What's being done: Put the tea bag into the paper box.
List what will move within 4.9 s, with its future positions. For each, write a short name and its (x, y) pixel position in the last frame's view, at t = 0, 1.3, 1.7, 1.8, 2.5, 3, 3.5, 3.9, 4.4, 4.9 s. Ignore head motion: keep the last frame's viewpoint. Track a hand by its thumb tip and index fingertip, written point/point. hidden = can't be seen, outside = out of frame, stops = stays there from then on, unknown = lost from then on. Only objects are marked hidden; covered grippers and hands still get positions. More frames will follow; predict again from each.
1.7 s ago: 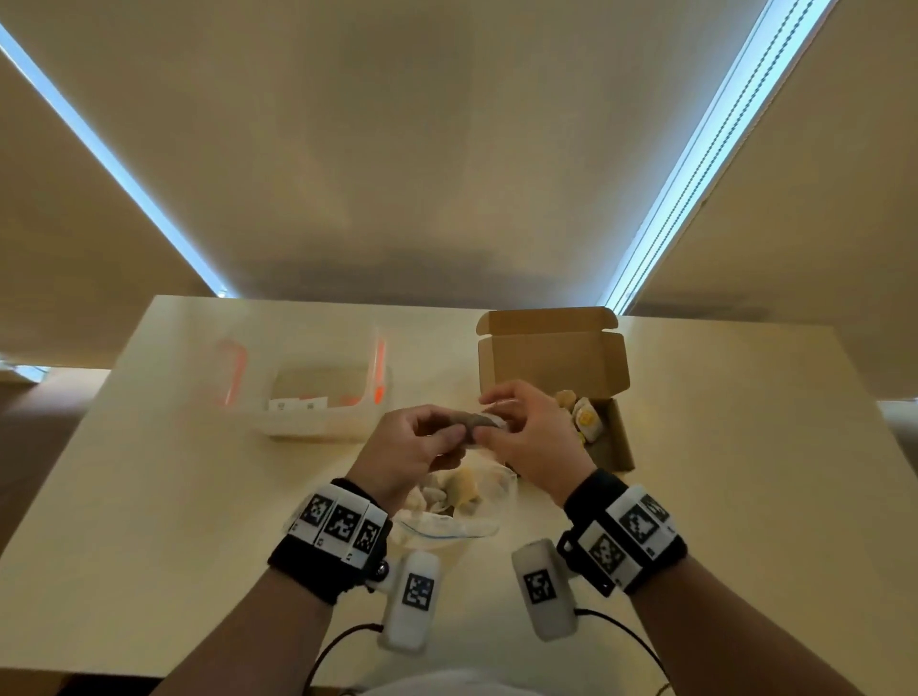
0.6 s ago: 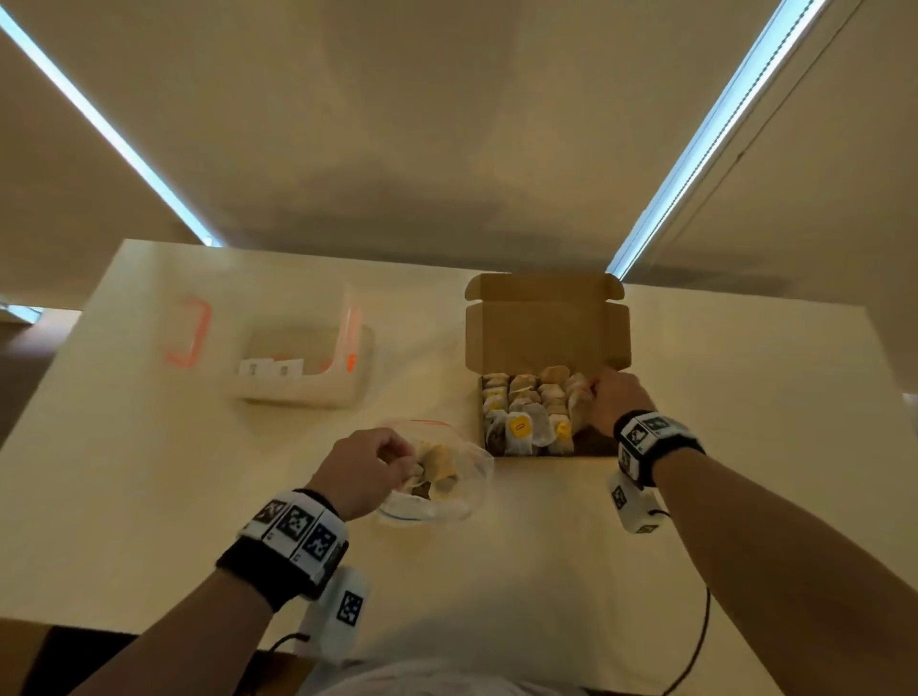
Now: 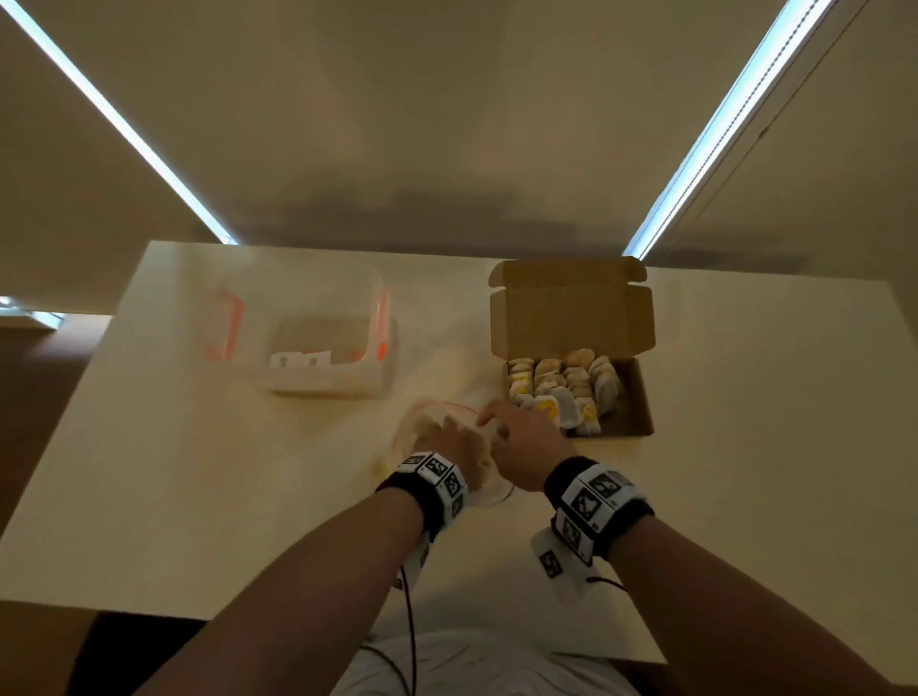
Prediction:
clear plastic zip bag: (452, 452) (471, 456) stops
handful of tea bags: hidden (421, 420) (432, 385) (434, 384) (411, 387) (426, 412) (423, 415) (443, 389) (429, 399) (434, 426)
tea bag with yellow tag: hidden hidden (475, 378) (485, 371) (574, 323) (616, 402) (609, 403) (615, 404) hidden hidden
tea bag with yellow tag: hidden hidden hidden hidden hidden hidden hidden hidden (472, 357) (472, 395)
left hand: (485, 462)/(479, 431) (433, 403)/(446, 397) (459, 364)/(456, 361) (465, 356)/(462, 357) (438, 350)/(451, 360) (447, 375)/(454, 386) (438, 368)/(451, 384) (440, 330)/(484, 368) (424, 328)/(435, 385) (456, 358)/(478, 394)
right hand: (497, 447)/(481, 426) (513, 442)/(499, 423) (461, 393)/(484, 366) (459, 369)/(480, 350) (569, 313)/(569, 302) (621, 398)/(616, 389) (614, 383)/(617, 373) (466, 380)/(477, 358) (492, 359)/(489, 350) (497, 370)/(488, 368)

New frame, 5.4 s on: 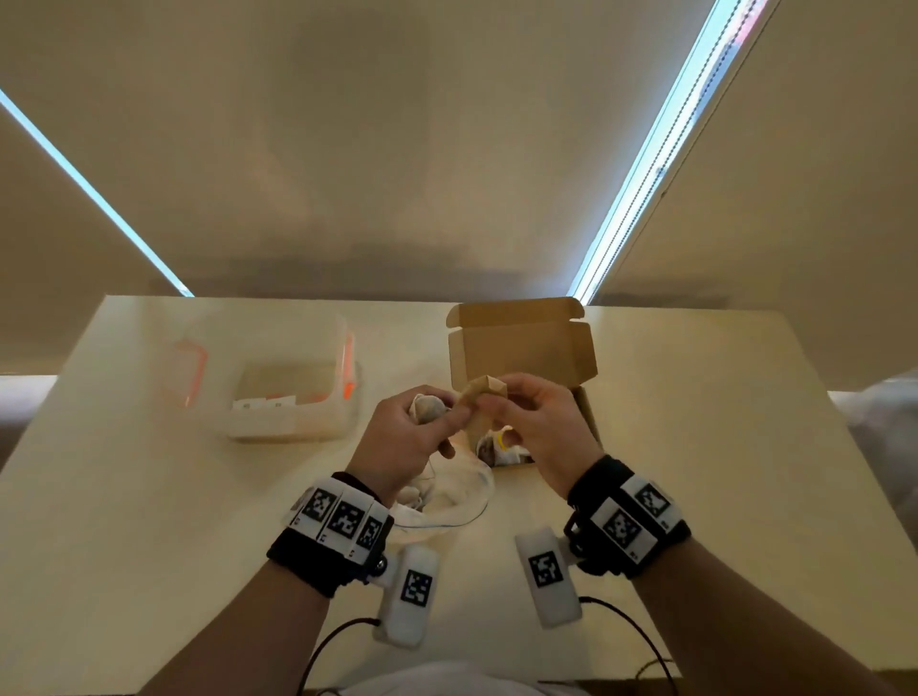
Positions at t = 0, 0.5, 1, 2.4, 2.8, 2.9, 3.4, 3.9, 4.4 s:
handful of tea bags: (426, 410) (400, 443) (393, 440) (384, 419) (366, 441) (365, 444) (387, 398) hidden hidden
tea bag with yellow tag: (482, 393) (569, 431) (564, 432) hidden hidden hidden hidden hidden hidden
tea bag with yellow tag: hidden hidden hidden (462, 426) (504, 384) (506, 380) (505, 337) (464, 381) (460, 365)
left hand: (466, 408)/(462, 411) (428, 422)/(431, 438) (419, 420)/(424, 436) (380, 380)/(393, 397) (373, 392)/(375, 417) (373, 399)/(380, 416) (423, 377)/(424, 377) (452, 372)/(469, 367) (428, 375)/(449, 369)
right hand: (484, 396)/(478, 391) (582, 423)/(574, 419) (570, 426)/(576, 407) (464, 417)/(461, 397) (499, 375)/(498, 351) (503, 372)/(502, 347) (503, 333)/(504, 314) (470, 411)/(473, 394) (471, 380)/(468, 364)

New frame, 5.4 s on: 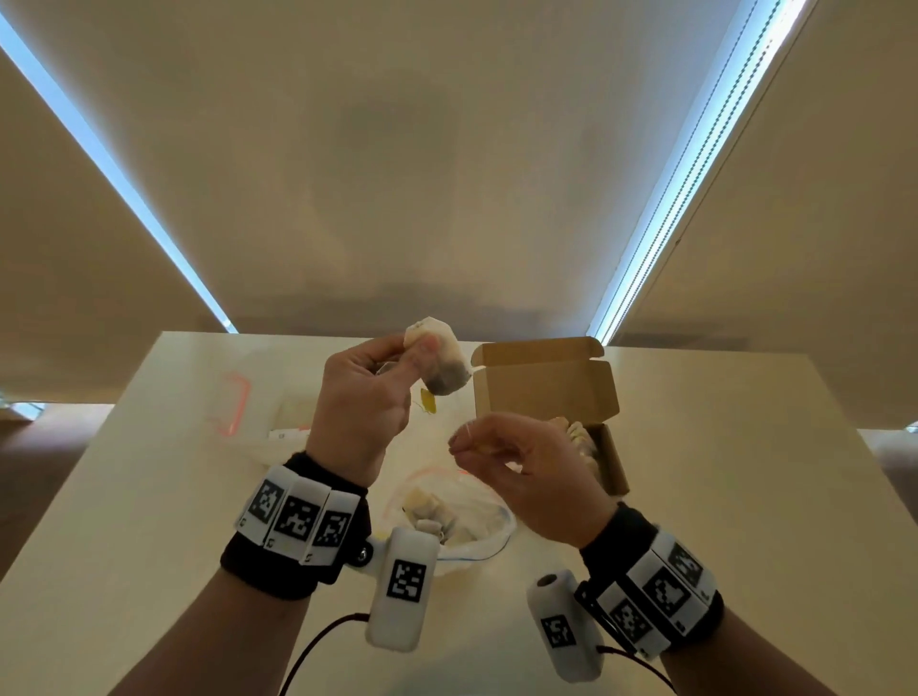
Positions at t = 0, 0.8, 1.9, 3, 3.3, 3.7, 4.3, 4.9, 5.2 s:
handful of tea bags: hidden hidden hidden hidden (409, 474) (431, 461) hidden hidden hidden
tea bag with yellow tag: (438, 356) (471, 424) (473, 427) (586, 461) (577, 457) (577, 457) hidden hidden hidden
tea bag with yellow tag: hidden hidden hidden hidden hidden (429, 448) (493, 441) (509, 435) (498, 432)
left hand: (425, 334)/(437, 340) (470, 400)/(482, 430) (472, 404)/(484, 429) (423, 450)/(427, 459) (427, 434)/(445, 449) (416, 393)/(450, 416) (452, 419)/(460, 431) (476, 440)/(474, 443) (487, 463)/(501, 405)
right hand: (458, 454)/(449, 448) (488, 408)/(498, 405) (507, 408)/(512, 394) (593, 473)/(596, 474) (569, 453)/(574, 434) (444, 448)/(460, 417) (503, 421)/(482, 412) (505, 402)/(489, 415) (491, 415)/(484, 420)

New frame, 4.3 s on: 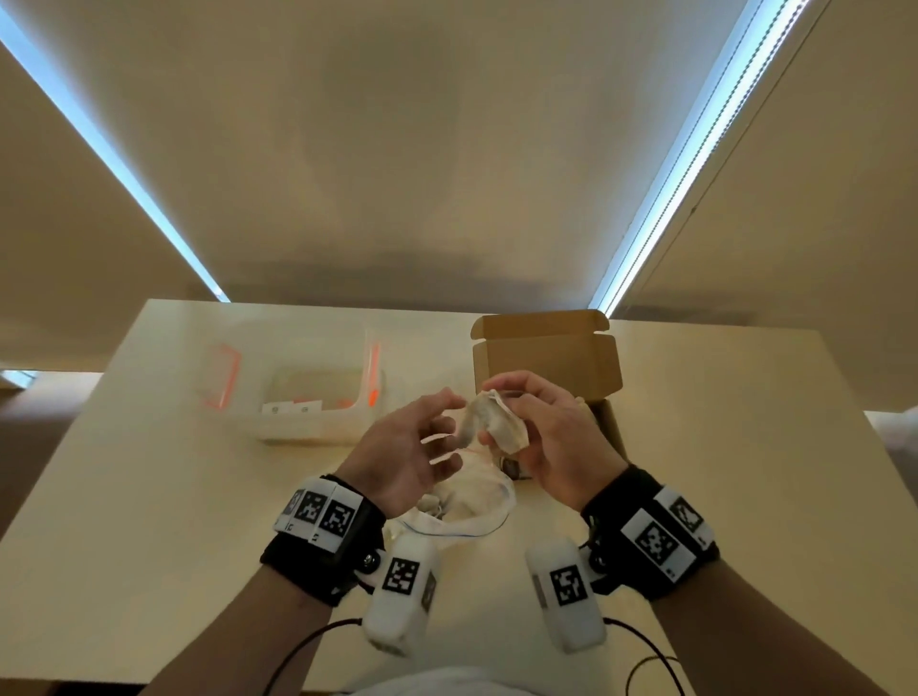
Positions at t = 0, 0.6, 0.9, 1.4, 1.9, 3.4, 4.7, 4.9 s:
tea bag with yellow tag: (495, 420) (512, 415) (501, 411) (524, 413) (550, 385) (493, 375) (553, 422) (600, 402)
left hand: (452, 396)/(460, 408) (477, 418)/(475, 421) (488, 443)/(504, 382) (422, 386)/(440, 396) (409, 367)/(398, 401) (487, 356)/(474, 355) (549, 412)/(555, 407) (514, 411)/(512, 408)
right hand: (507, 399)/(485, 390) (509, 380)/(491, 394) (494, 393)/(486, 399) (517, 398)/(518, 398) (543, 371)/(541, 374) (524, 429)/(498, 438) (549, 424)/(547, 415) (598, 399)/(600, 399)

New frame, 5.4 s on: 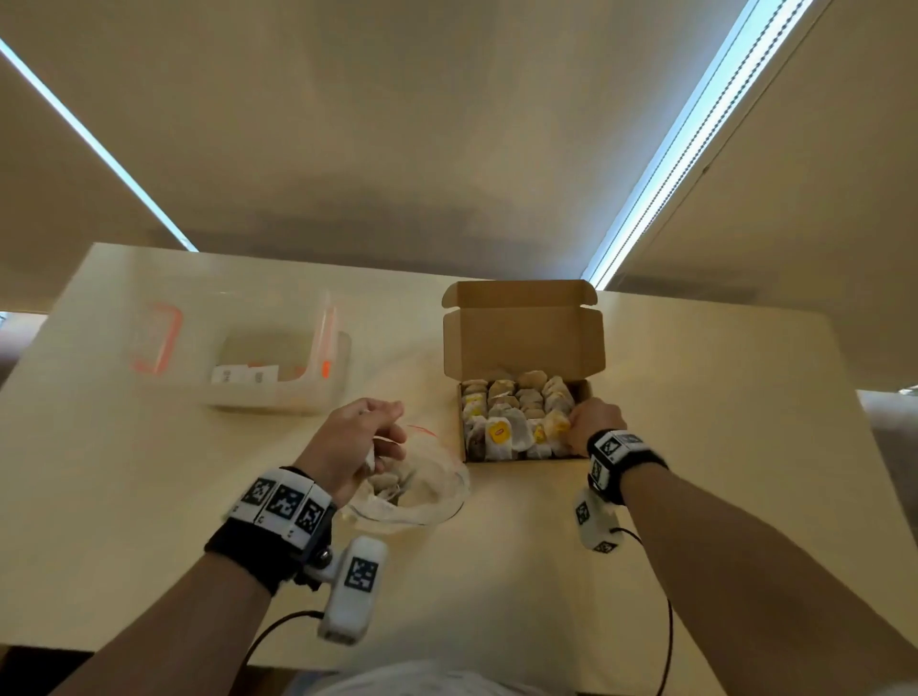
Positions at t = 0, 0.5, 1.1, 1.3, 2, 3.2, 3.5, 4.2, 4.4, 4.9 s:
clear plastic zip bag: (416, 482) (416, 482) (416, 482) (416, 482) (404, 482) (407, 482) (408, 478) (406, 490) (408, 486) (382, 503)
pale tea bag: (370, 453) (420, 407) (562, 428) (559, 429) hidden (560, 438) stops
tangled bunch of tea bags: hidden hidden hidden hidden hidden hidden hidden (373, 460) (365, 453) (255, 369)
left hand: (399, 402)/(402, 416) (416, 402)/(433, 394) (413, 445)/(419, 442) (393, 459)/(402, 458) (415, 510)/(411, 471) (394, 486)/(391, 475) (403, 477)/(399, 469) (369, 452)/(394, 466) (371, 431)/(395, 455) (280, 316)/(324, 307)
right hand: (569, 433)/(574, 433) (425, 412)/(443, 396) (568, 425)/(573, 422) (569, 436)/(571, 434) (508, 420)/(522, 418) (459, 458)/(453, 449) (455, 464)/(447, 453) (473, 460)/(460, 448) (464, 469)/(460, 446) (395, 436)/(397, 437)

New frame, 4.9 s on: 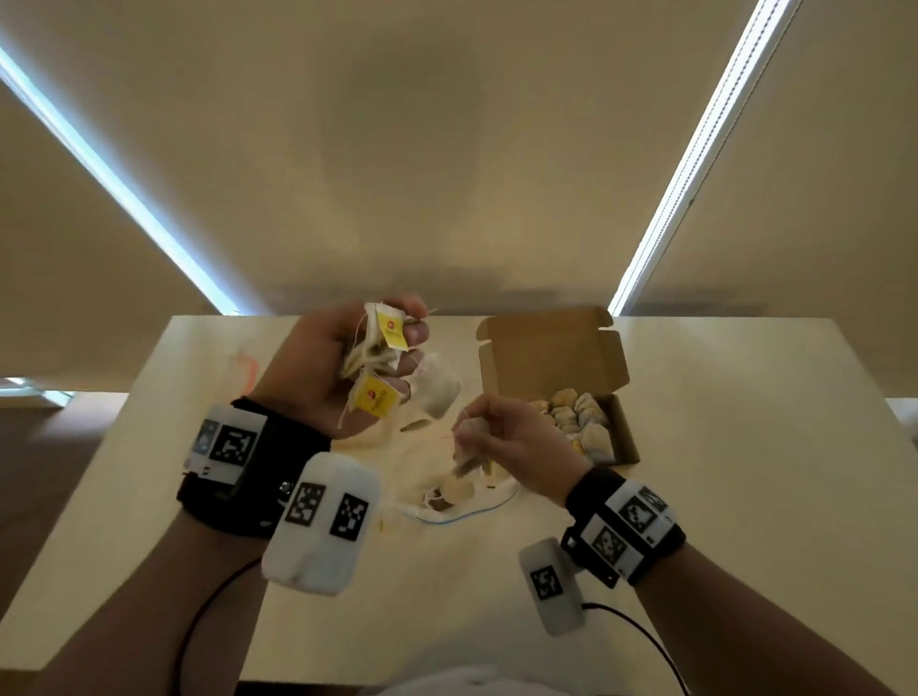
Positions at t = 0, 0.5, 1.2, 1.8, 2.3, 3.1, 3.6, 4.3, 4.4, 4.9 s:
tangled bunch of tea bags: (380, 359) (390, 384) (407, 447) (418, 426) (407, 442) (438, 422) (436, 430) (422, 427) (424, 426) (420, 410)
tea bag with string and tag: (435, 385) (482, 427) (476, 424) (508, 458) (511, 479) (495, 457) (498, 462) (524, 418) (521, 418) (503, 427)
left hand: (399, 319)/(421, 315) (419, 316)/(436, 336) (437, 411)/(438, 428) (434, 399)/(429, 397) (446, 415)/(452, 422) (471, 422)/(464, 406) (470, 393)/(478, 411) (442, 374)/(451, 396) (443, 374)/(447, 394) (442, 356)/(452, 378)
right hand: (458, 435)/(459, 437) (467, 433)/(462, 436) (481, 414)/(469, 425) (485, 430)/(478, 416) (487, 400)/(481, 401) (474, 349)/(466, 353) (484, 369)/(475, 367) (492, 366)/(493, 371) (489, 360)/(490, 364) (465, 368)/(474, 349)

